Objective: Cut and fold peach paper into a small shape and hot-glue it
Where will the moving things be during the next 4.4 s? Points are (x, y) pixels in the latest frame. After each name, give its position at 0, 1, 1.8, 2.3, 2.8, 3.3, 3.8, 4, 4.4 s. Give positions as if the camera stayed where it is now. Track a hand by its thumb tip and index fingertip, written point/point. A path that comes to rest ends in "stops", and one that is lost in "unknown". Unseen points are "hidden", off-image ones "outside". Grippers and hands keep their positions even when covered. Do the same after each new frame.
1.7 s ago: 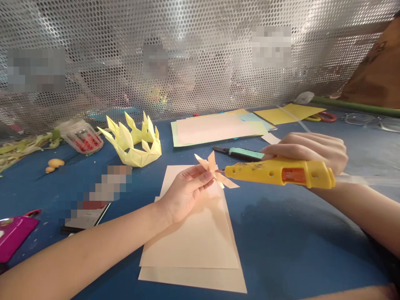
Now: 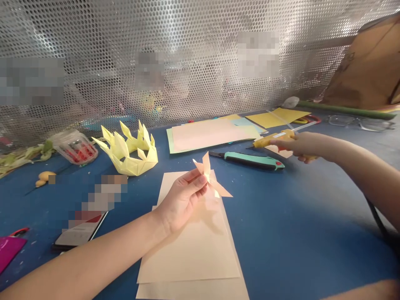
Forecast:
folded peach paper shape: (209, 177) (213, 178) (216, 177) (216, 180) stops
yellow hot glue gun: (280, 140) (272, 144) stops
left hand: (211, 174)/(208, 175) (215, 173)/(208, 184) (213, 179)/(215, 178) (212, 184)/(215, 182) (210, 183)/(218, 184) (214, 186)/(217, 189) (213, 182)/(204, 186) (212, 184)/(215, 181) (216, 187)/(221, 185)
right hand: (273, 128)/(271, 122) (218, 191)/(216, 166) (219, 187)/(218, 176) (220, 189)/(213, 176) (218, 190)/(205, 169) (216, 190)/(203, 177) (218, 187)/(219, 180) (219, 188)/(220, 185) (218, 191)/(221, 185)

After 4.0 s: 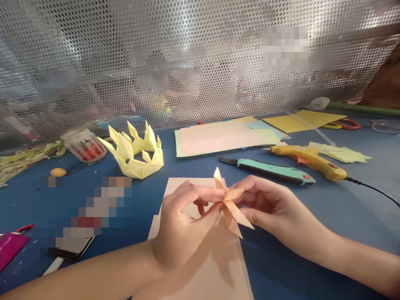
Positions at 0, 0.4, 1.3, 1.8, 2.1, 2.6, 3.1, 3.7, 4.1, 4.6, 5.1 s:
folded peach paper shape: (227, 200) (230, 201) (231, 205) (231, 207) (229, 207) (229, 208) (230, 212) (233, 214) (232, 216) (233, 216) (236, 214)
left hand: (223, 201)/(227, 199) (228, 206)/(236, 208) (227, 206)/(228, 214) (227, 210)/(232, 217) (225, 211)/(230, 219) (235, 216)/(241, 216) (231, 214)/(240, 218) (236, 216)/(243, 219) (236, 217)/(239, 222) (236, 217)/(235, 215) (231, 215)/(239, 208)
right hand: (232, 210)/(233, 204) (231, 214)/(235, 205) (235, 213)/(234, 210) (235, 215)/(232, 214) (234, 212)/(230, 214) (235, 220)/(230, 223) (237, 219)/(229, 224) (244, 218)/(239, 228) (245, 219)/(243, 232) (239, 214)/(236, 220) (239, 211)/(237, 217)

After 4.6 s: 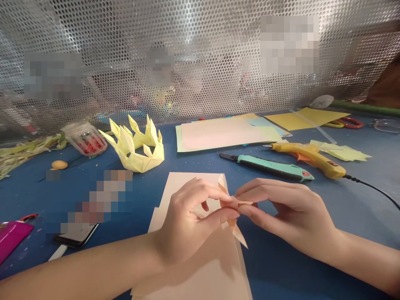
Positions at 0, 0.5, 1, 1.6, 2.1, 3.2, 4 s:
folded peach paper shape: (234, 208) (236, 207) (236, 209) (235, 206) (230, 196) (231, 194) (225, 196)
left hand: (236, 210)/(235, 207) (231, 207)/(240, 201) (231, 210)/(242, 209) (241, 215)/(242, 208) (230, 198)/(233, 189) (228, 192)/(221, 182) (235, 204)/(227, 191)
right hand: (239, 206)/(237, 212) (239, 204)/(237, 209) (241, 208)/(240, 211) (240, 206)/(238, 205) (236, 198)/(232, 200) (232, 196)/(233, 159) (239, 193)/(240, 200)

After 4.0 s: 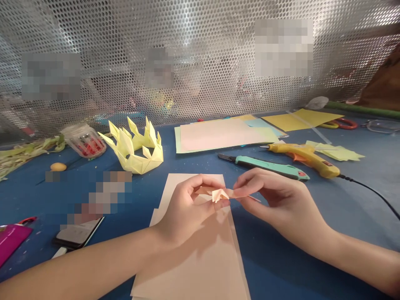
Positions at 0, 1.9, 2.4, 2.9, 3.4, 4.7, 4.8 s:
folded peach paper shape: (223, 196) (233, 201) (233, 203) (231, 203) (232, 204) (230, 210) (230, 210)
yellow hot glue gun: (304, 156) (304, 156) (307, 122) (304, 149) (311, 171) hidden hidden
left hand: (232, 204)/(224, 191) (227, 201)/(228, 208) (224, 203)/(217, 213) (223, 198)/(224, 210) (221, 200)/(215, 212) (224, 205)/(229, 213) (222, 205)/(230, 213)
right hand: (236, 193)/(237, 199) (292, 140)/(336, 144) (301, 132)/(319, 144) (265, 170)/(279, 163) (267, 177)/(282, 171) (270, 174)/(293, 176) (269, 173)/(294, 176)

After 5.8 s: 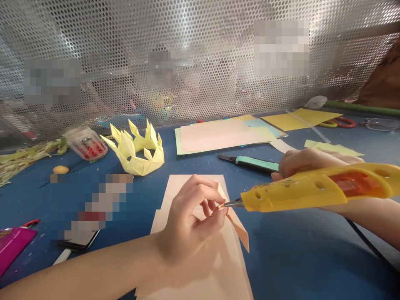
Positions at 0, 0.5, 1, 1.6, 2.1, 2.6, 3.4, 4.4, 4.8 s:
folded peach paper shape: (230, 212) (231, 212) (229, 206) (229, 203) (226, 201) (229, 198) (225, 204) (234, 198) (234, 204)
yellow hot glue gun: (319, 187) (317, 189) (317, 186) (317, 184) (315, 182) (306, 159) (289, 139) (300, 148) (300, 148)
left hand: (223, 207)/(226, 212) (223, 205)/(225, 211) (222, 203)/(222, 208) (220, 200)/(222, 207) (218, 197)/(220, 205) (217, 198)/(221, 206) (216, 199)/(218, 208) (223, 199)/(229, 208) (224, 200)/(225, 211)
right hand: (269, 175)/(292, 177) (276, 176)/(289, 180) (267, 181)/(289, 175) (263, 172)/(289, 172) (265, 171)/(290, 171) (272, 160)/(290, 157) (278, 145)/(301, 137) (235, 198)/(231, 198) (231, 202)/(230, 209)

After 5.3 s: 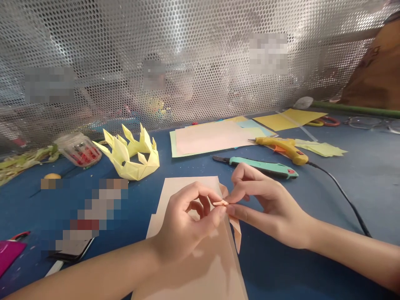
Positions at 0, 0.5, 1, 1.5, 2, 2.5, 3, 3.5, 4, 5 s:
folded peach paper shape: (227, 205) (227, 207) (226, 206) (218, 190) (224, 184) (219, 201) (219, 209) (217, 205) (216, 205) (215, 192)
left hand: (223, 206)/(220, 208) (221, 207)/(219, 213) (221, 207)/(217, 214) (211, 185)/(206, 191) (217, 195)/(193, 197) (226, 208)/(224, 195) (226, 207)/(228, 206) (226, 204)/(222, 197) (226, 204)/(219, 204) (222, 196)/(200, 196)
right hand: (225, 202)/(225, 212) (224, 203)/(225, 213) (222, 206)/(222, 214) (222, 226)/(227, 200) (233, 181)/(232, 182) (231, 197)/(231, 201) (231, 208)/(237, 215) (228, 210)/(230, 213) (228, 203)/(227, 207) (223, 200)/(225, 200)

